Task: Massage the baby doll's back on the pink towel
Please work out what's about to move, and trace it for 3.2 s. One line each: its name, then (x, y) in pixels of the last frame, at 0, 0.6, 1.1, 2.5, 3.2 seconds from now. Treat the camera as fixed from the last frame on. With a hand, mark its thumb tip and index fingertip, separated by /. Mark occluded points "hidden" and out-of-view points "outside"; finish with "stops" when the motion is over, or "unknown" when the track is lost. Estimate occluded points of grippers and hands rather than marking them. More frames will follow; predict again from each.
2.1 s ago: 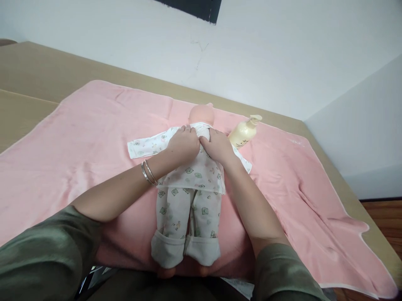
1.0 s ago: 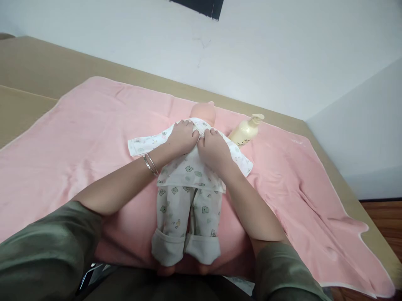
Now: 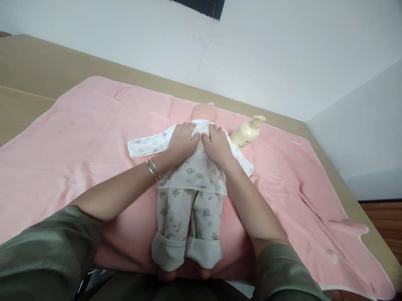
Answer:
left hand: (196, 132)/(196, 127) (193, 133)/(196, 125) (193, 133)/(196, 127) (213, 129)/(212, 109) (242, 100)/(254, 104)
right hand: (203, 133)/(207, 127) (204, 136)/(202, 124) (201, 137)/(198, 124) (222, 127)/(218, 131) (247, 115)/(246, 108)

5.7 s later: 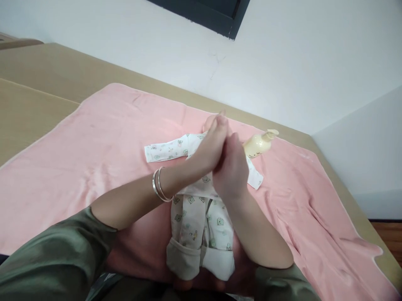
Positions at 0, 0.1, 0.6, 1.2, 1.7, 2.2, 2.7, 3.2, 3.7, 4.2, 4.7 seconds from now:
left hand: (223, 117)/(230, 114) (233, 130)/(239, 121) (199, 105)/(225, 93) (227, 123)/(248, 103) (214, 102)/(225, 97) (216, 137)/(219, 132) (207, 136)/(206, 127) (206, 139)/(208, 134) (207, 142)/(210, 135) (206, 142)/(208, 133) (211, 146)/(209, 138)

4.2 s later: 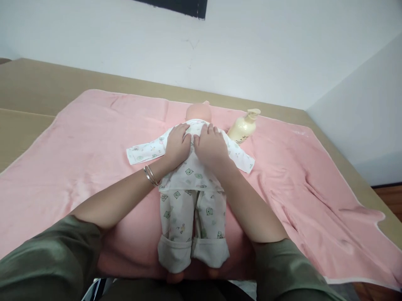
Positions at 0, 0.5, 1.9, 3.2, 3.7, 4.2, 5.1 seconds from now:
left hand: (188, 134)/(191, 124) (193, 137)/(192, 129) (193, 133)/(193, 138) (192, 134)/(194, 132) (192, 131)/(192, 133) (192, 139)/(192, 140) (192, 131)/(192, 135)
right hand: (197, 135)/(204, 124) (201, 132)/(205, 127) (201, 136)/(203, 145) (198, 131)/(203, 123) (200, 139)/(204, 139) (200, 135)/(204, 137) (199, 133)/(203, 144)

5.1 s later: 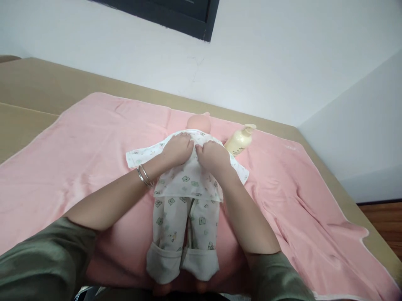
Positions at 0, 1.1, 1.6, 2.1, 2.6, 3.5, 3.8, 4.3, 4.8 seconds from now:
left hand: (191, 140)/(192, 143) (201, 149)/(194, 146) (194, 139)/(191, 142) (193, 137)/(195, 142) (193, 149)/(195, 152) (189, 142)/(193, 135) stops
right hand: (198, 142)/(201, 153) (201, 139)/(202, 145) (197, 140)/(201, 150) (199, 145)/(199, 150) (204, 139)/(201, 144) (195, 141)/(200, 131) (205, 138)/(201, 126) (196, 143)/(196, 131) (193, 144)/(194, 132)

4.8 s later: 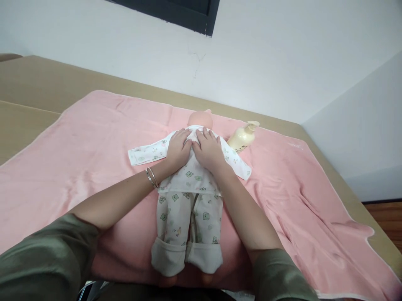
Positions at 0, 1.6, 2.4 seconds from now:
right hand: (195, 141)/(196, 130) (236, 119)/(242, 111) (240, 125)/(241, 116)

